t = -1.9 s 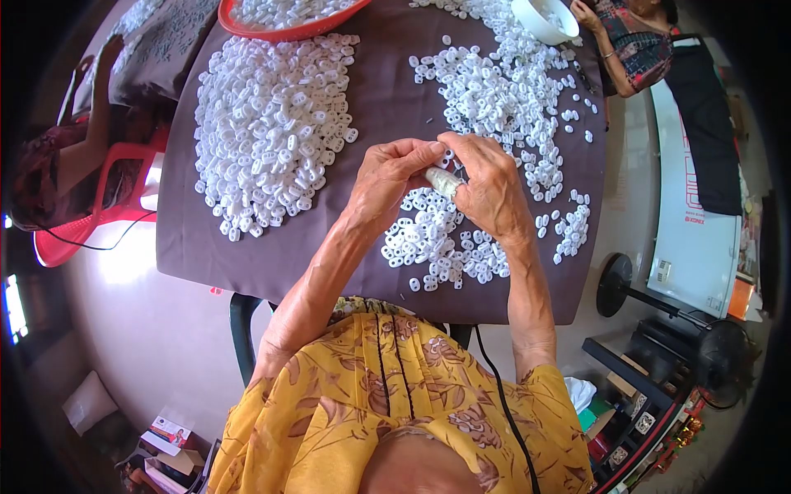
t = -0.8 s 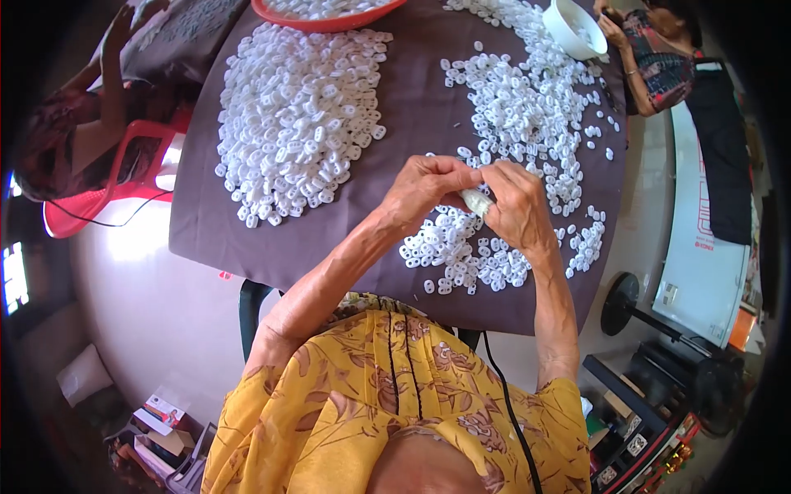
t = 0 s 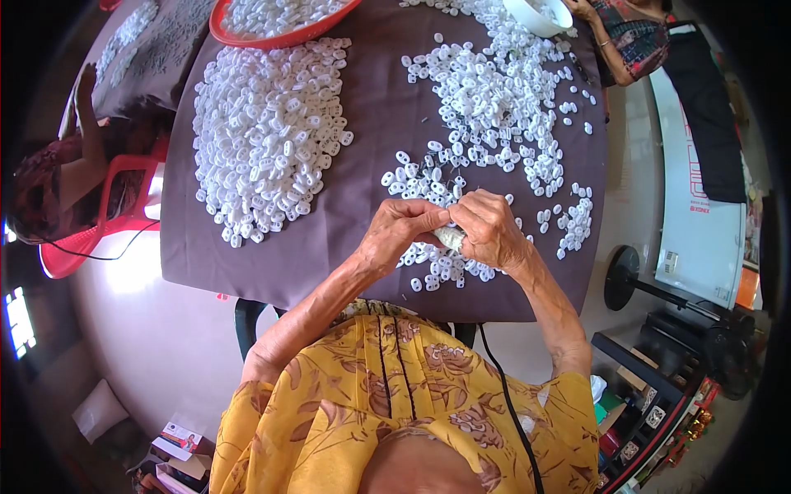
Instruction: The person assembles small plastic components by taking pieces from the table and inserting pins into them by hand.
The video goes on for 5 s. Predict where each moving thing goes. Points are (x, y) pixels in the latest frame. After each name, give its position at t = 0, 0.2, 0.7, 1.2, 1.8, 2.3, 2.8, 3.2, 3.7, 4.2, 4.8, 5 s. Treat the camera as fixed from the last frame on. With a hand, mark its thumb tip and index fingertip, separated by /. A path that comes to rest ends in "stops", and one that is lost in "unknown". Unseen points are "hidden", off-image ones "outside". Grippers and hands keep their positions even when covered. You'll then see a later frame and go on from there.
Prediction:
white oval plastic piece: hidden (450, 206) (449, 203) (450, 195) (452, 184) (452, 179) (462, 174) (461, 175) (457, 179) (468, 179) (482, 193) (484, 196)
left hand: (445, 213)/(450, 222) (438, 191)/(447, 205) (440, 191)/(447, 199) (448, 196)/(455, 204) (441, 177)/(451, 185) (446, 186)/(446, 187) (447, 183)/(448, 186) (457, 184)/(459, 185) (451, 187)/(449, 190) (455, 177)/(459, 187) (464, 187)/(469, 199) (468, 190)/(473, 202)
right hand: (454, 226)/(461, 221) (453, 212)/(463, 207) (456, 203)/(462, 200) (465, 207)/(468, 207) (462, 187)/(460, 175) (459, 183)/(456, 170) (473, 173)/(464, 161) (474, 176)/(465, 162) (478, 181)/(467, 169) (473, 190)/(471, 168) (482, 205)/(493, 180) (482, 207)/(494, 184)

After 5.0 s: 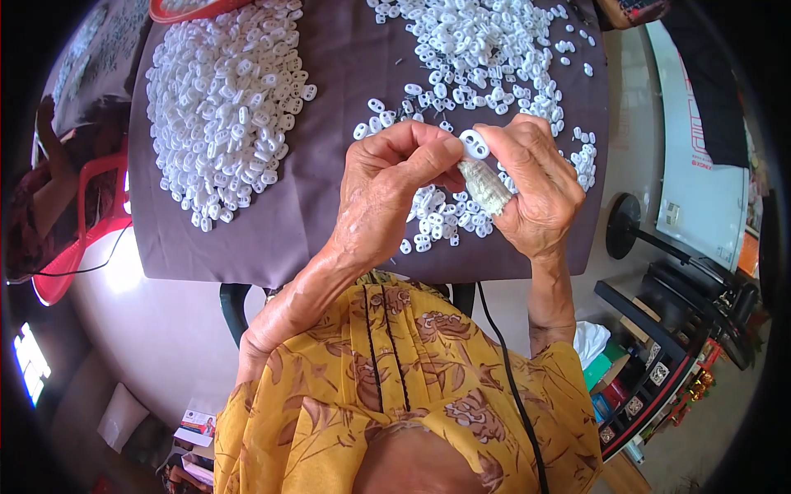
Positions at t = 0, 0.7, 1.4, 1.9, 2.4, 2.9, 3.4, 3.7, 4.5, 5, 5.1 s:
white oval plastic piece: (473, 144) (556, 158) hidden hidden hidden hidden hidden hidden hidden hidden hidden
left hand: (452, 139)/(460, 153) (466, 162)/(463, 161) (402, 156)/(404, 157) (397, 158)/(399, 159) (391, 159)/(392, 160) (392, 160)/(395, 161) (387, 160)/(388, 161) (389, 161)/(392, 162) (374, 166)/(378, 167) stops
right hand: (473, 159)/(485, 130) (564, 165)/(561, 153) (572, 167)/(568, 151) (551, 175)/(550, 163) (557, 160)/(551, 145) (571, 153)/(558, 144) (568, 141)/(567, 128) (542, 109)/(557, 95) (514, 141)/(527, 122) (534, 208)/(541, 198) (536, 209)/(538, 202)

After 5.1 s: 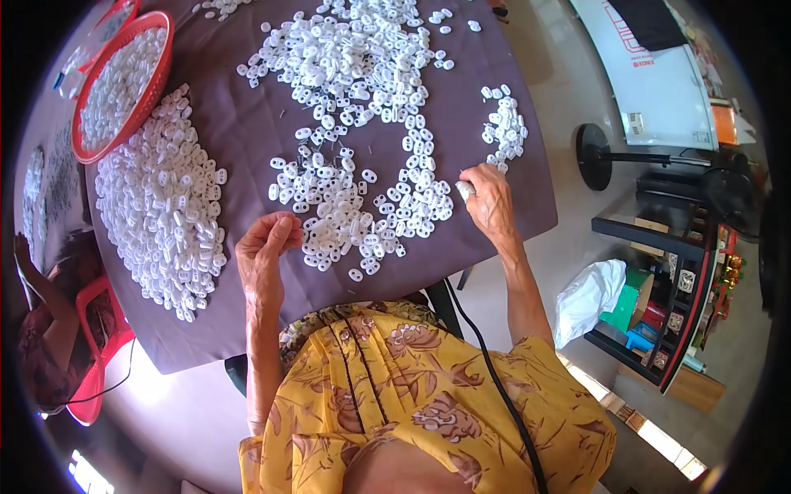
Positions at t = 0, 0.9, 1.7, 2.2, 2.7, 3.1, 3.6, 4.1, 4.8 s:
white oval plastic piece: hidden hidden (485, 137) (444, 146) (443, 146) (432, 149) hidden hidden hidden
right hand: (469, 186)/(467, 180) (503, 172)/(499, 147) (492, 148)/(487, 134) (453, 148)/(444, 148) (452, 146)/(443, 148) (442, 155)/(435, 150) (516, 143)/(512, 130) (507, 138)/(496, 125) (534, 151)/(518, 134)

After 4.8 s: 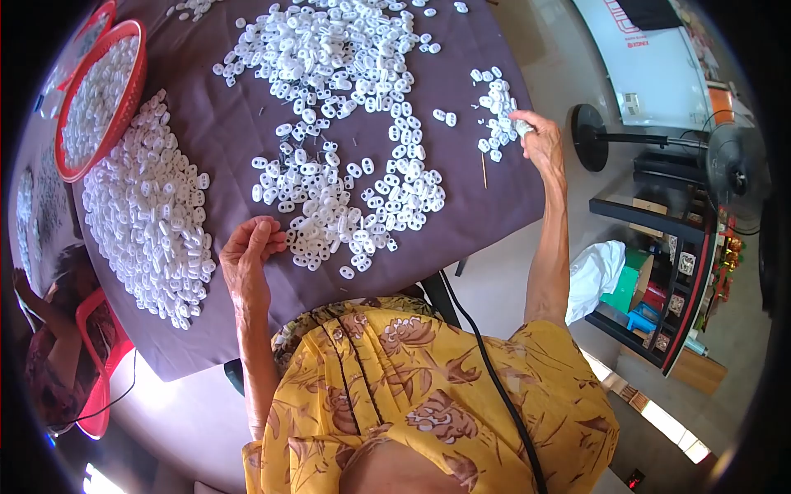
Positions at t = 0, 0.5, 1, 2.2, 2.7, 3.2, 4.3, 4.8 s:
right hand: (528, 135)/(511, 117) (519, 135)/(503, 120) (521, 134)/(512, 120) (532, 143)/(521, 127) (523, 131)/(509, 111) (527, 136)/(512, 114) (525, 116)/(509, 96) (520, 111)/(502, 93)

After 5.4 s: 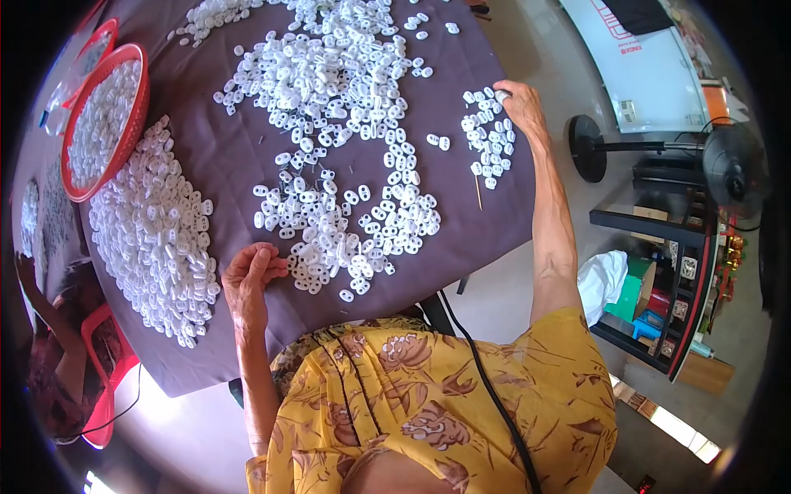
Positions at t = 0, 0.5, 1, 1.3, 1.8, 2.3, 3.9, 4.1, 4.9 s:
white oval plastic piece: hidden hidden (497, 109) (493, 108) (477, 105) hidden hidden hidden hidden
white oval plastic piece: (444, 143) (444, 143) (444, 143) (444, 143) (444, 143) (444, 143) (465, 128) hidden hidden
right hand: (508, 96)/(496, 84) (498, 121)/(490, 108) (507, 119)/(499, 106) (510, 118)/(494, 109) (501, 112)/(479, 105) (503, 167)/(498, 152) (474, 131)/(462, 137) (496, 143)/(489, 139) (495, 117)/(488, 104)

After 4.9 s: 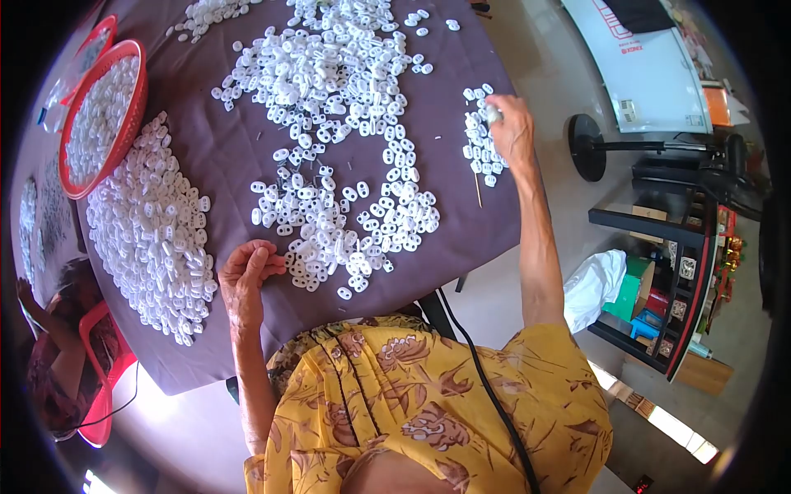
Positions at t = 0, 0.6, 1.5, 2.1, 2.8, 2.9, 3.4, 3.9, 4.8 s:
white oval plastic piece: hidden (485, 78) (475, 91) hidden hidden hidden hidden hidden hidden
heap of white plastic pieces: (337, 227) (337, 227) (337, 227) (337, 227) (321, 192) (313, 192) (309, 199) (312, 190) (294, 184)
left hand: (261, 249)/(266, 245) (260, 249)/(267, 245) (261, 247)/(267, 245) (353, 294)/(346, 266) (345, 226)/(343, 198) (351, 239)/(344, 207) (321, 239)/(278, 199) (340, 256)/(319, 209) (299, 255)/(269, 220)
right hand: (495, 115)/(489, 101) (490, 85)/(483, 79) (488, 103)/(479, 86) (414, 224)/(428, 171) (329, 163)/(321, 127) (333, 162)/(336, 123) (323, 154)/(330, 106) (355, 240)/(339, 202) (450, 167)/(446, 163)

